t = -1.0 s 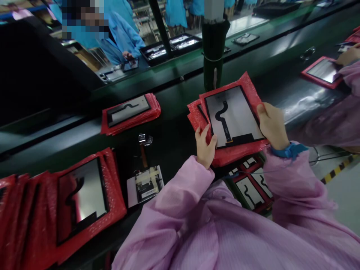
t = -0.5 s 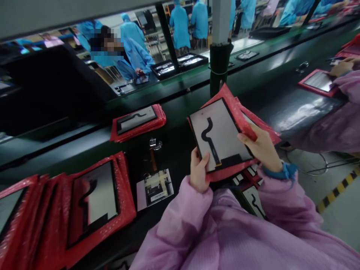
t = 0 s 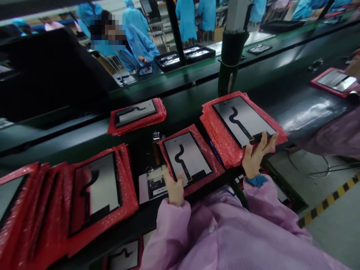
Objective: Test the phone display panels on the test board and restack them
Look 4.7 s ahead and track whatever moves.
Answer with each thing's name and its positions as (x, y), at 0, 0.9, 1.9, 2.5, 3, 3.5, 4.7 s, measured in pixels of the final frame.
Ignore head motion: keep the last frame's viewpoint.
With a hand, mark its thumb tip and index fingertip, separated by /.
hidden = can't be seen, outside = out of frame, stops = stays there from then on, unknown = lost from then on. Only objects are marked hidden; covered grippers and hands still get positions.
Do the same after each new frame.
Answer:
blue pen: (215, 152) (206, 148) (217, 170) (203, 168) (209, 166) (281, 129) (223, 177)
left hand: (181, 168)/(168, 162) (191, 183)/(188, 176) (168, 212)/(172, 220) (188, 193)/(190, 193) (189, 193)/(190, 193) (189, 194)/(190, 193) (195, 202)/(202, 198)
right hand: (248, 144)/(263, 130) (213, 156)/(213, 156) (208, 168)/(207, 169) (190, 167)/(199, 173) (196, 165)/(201, 171) (266, 118)/(269, 124) (213, 172)/(216, 185)

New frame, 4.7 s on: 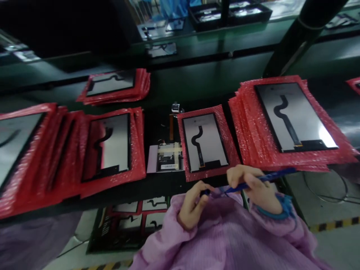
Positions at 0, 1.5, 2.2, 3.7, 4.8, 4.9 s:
blue pen: (250, 182) (229, 124) (227, 131) stops
orange test ribbon cable: (172, 127) (172, 127) (172, 127) (182, 140) stops
left hand: (207, 196)/(213, 192) (197, 173)/(196, 164) (173, 137)/(169, 134) (180, 140)/(181, 144) (181, 143)/(181, 148) (181, 143)/(181, 147)
right hand: (245, 176)/(239, 189) (222, 130)/(230, 119) (198, 152)/(200, 133) (186, 140)/(191, 145) (186, 143)/(190, 148) (186, 144)/(190, 148)

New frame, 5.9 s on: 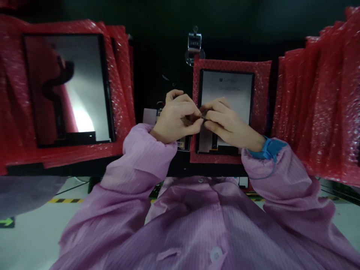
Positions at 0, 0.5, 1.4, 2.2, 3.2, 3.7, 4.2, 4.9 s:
display panel with flex cable: (226, 113) (226, 113) (225, 115) (175, 106) hidden hidden (193, 104) (193, 105)
orange test ribbon cable: (200, 116) (179, 94) stops
left hand: (204, 118)/(197, 120) (187, 148)/(191, 136) (206, 154)/(209, 140) (165, 95)/(163, 62) unknown
right hand: (203, 123)/(204, 127) (216, 106)/(209, 92) (242, 139)/(249, 125) (173, 156)/(184, 118) (197, 163)/(244, 94) (188, 121)/(165, 109) (227, 159)/(221, 139) (280, 21)/(270, 49)

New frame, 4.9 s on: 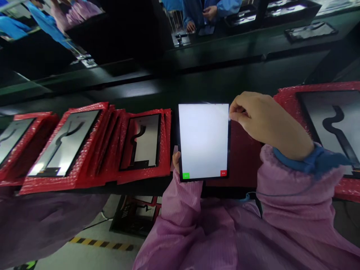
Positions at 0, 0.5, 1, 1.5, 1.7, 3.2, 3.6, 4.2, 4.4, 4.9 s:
display panel with flex cable: (204, 141) (205, 140) (206, 139) (208, 139) (209, 138) (206, 137) (222, 141) (225, 139) (224, 139) (245, 144)

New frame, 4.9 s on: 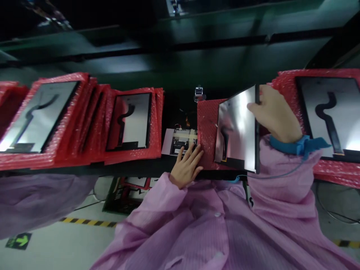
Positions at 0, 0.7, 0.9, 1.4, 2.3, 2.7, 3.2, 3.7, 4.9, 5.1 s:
display panel with flex cable: (238, 129) (223, 133) (222, 133) (222, 133) (221, 132) (224, 129) (218, 130) (125, 126) stops
red bubble-wrap sleeve: (217, 135) (217, 135) (217, 135) (217, 135) (223, 134) (227, 130) (221, 131) (129, 128) stops
orange test ribbon cable: (187, 121) (187, 121) (187, 121) (201, 127) (191, 113) stops
left hand: (203, 167)/(204, 150) (202, 161)/(202, 156) (199, 140)/(200, 137) (201, 128)/(201, 134) (211, 150)/(209, 132) (213, 159)/(206, 132) (196, 148)/(186, 133) (114, 137)/(104, 134) (191, 159)/(195, 150) (222, 173)/(228, 171)
right hand: (249, 103)/(246, 96) (223, 110)/(224, 116) (207, 119)/(210, 126) (206, 130)/(206, 131) (235, 104)/(238, 97) (246, 90)/(242, 93) (248, 88)/(250, 92) (217, 104)/(216, 103) (207, 120)/(205, 120) (214, 128)/(211, 128)

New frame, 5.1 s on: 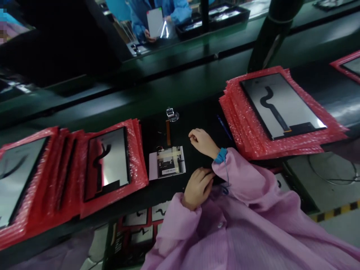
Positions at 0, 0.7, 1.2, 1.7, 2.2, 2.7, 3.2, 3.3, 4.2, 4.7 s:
orange test ribbon cable: (168, 133) (168, 133) (168, 133) (168, 133) (168, 133) (162, 132) (161, 128) (162, 129) (182, 144) (182, 145)
display panel on red bubble wrap: (281, 106) (281, 107) (236, 147) (207, 149) (205, 145) stops
left hand: (210, 179)/(215, 174) (230, 179)/(236, 177) (223, 165)/(219, 159) (197, 167)/(192, 160) (172, 140)/(166, 135) (163, 131)/(153, 123) (166, 133)/(156, 122) (165, 133)/(161, 125) (179, 144)/(181, 146) (182, 146)/(182, 149)
right hand: (193, 139)/(190, 140) (271, 145)/(269, 143) (225, 201)/(220, 207) (220, 174)/(217, 174) (207, 162)/(204, 155) (198, 151)/(196, 133) (197, 150)/(193, 135) (197, 150)/(191, 135) (184, 149)/(193, 152) (185, 146)/(191, 149)

